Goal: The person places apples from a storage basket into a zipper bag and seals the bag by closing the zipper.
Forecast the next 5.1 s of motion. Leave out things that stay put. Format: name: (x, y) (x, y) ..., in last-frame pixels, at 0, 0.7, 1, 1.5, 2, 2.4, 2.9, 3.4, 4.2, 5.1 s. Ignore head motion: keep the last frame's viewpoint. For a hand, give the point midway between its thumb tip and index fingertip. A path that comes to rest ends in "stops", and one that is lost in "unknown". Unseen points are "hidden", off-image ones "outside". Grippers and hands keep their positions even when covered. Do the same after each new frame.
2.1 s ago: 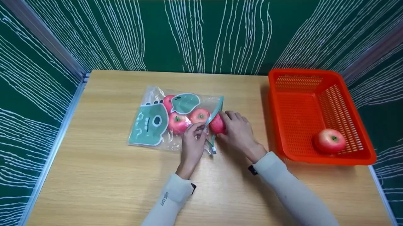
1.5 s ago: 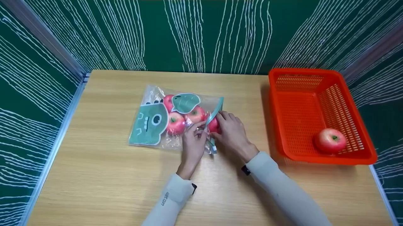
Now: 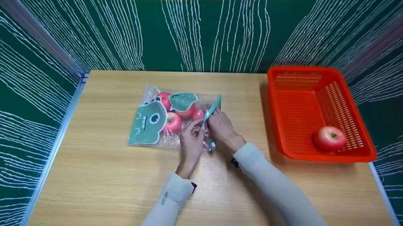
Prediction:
right hand: (214, 115) (217, 116) (223, 118) (235, 120) (247, 119) (261, 116) (283, 117) (305, 118) (325, 124) (334, 135)

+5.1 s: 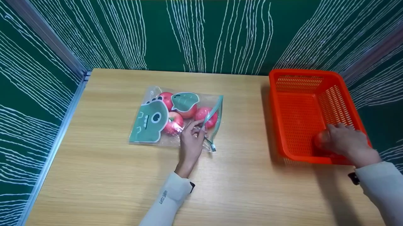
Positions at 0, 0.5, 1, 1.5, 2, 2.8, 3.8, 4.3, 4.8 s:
red apple with yellowish top: (325, 141) (325, 140) (325, 141) (324, 138) (324, 131) (310, 120) (270, 115) (255, 117) (243, 121)
right hand: (334, 138) (336, 140) (335, 141) (334, 138) (331, 132) (315, 120) (277, 113) (262, 117) (250, 121)

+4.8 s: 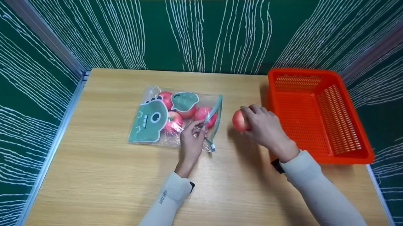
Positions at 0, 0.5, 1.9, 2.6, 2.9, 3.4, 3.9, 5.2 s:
red apple with yellowish top: (242, 120) (235, 123) (220, 122) (211, 122) (206, 121) (202, 120) (200, 118) (204, 120)
right hand: (249, 121) (242, 122) (227, 120) (218, 120) (214, 120) (211, 119) (210, 118) (231, 106)

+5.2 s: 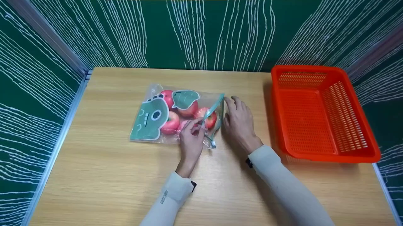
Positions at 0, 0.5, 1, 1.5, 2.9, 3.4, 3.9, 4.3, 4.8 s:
left hand: (212, 122) (212, 122) (212, 123) (213, 123) (221, 145) (214, 142) (214, 141) (212, 140) (211, 139)
right hand: (233, 104) (233, 97) (230, 96) (229, 96) (230, 94) (230, 94) (231, 94) (232, 94) (237, 94)

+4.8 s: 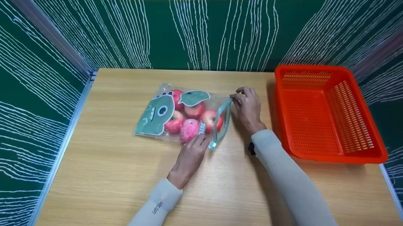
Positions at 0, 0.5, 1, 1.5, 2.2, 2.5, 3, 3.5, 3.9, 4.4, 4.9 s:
clear zipper bag with green cartoon print: (184, 116) (187, 114) (189, 111) (191, 107) (194, 103) (197, 101) (201, 99) (204, 97) (207, 97) (211, 97) (216, 97)
pinkish-red apple: (190, 129) (190, 126) (187, 120) (185, 111) (183, 107) (183, 109) (184, 109) (186, 108) (187, 108) (191, 108) (195, 111)
red apple with yellowish top: (212, 121) (213, 120) (211, 114) (210, 108) (208, 102) (207, 100) (208, 98) (208, 97) (209, 98) (210, 97) (212, 101)
left hand: (214, 139) (212, 137) (207, 131) (197, 124) (186, 113) (184, 109) (180, 103) (179, 99) (179, 97) (178, 93) (179, 89)
right hand: (240, 95) (244, 93) (247, 92) (252, 89) (254, 87) (257, 85) (261, 83) (266, 80) (270, 78) (276, 75) (285, 70)

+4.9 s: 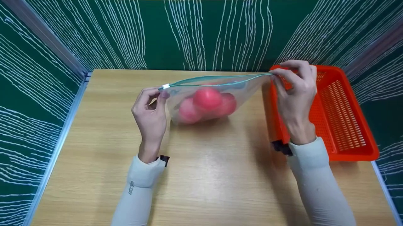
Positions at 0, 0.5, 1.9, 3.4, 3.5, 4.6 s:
clear zipper bag with green cartoon print: (211, 97) (217, 101) (222, 103) (214, 105) (208, 106) (236, 101)
pinkish-red apple: (190, 110) (192, 117) (197, 123) stops
red apple with yellowish top: (208, 100) (212, 107) (217, 113) (216, 114) (214, 115) hidden
left hand: (174, 89) (179, 87) (181, 85) stops
right hand: (279, 70) (288, 69) (294, 68) (230, 88) (218, 86) (185, 80)

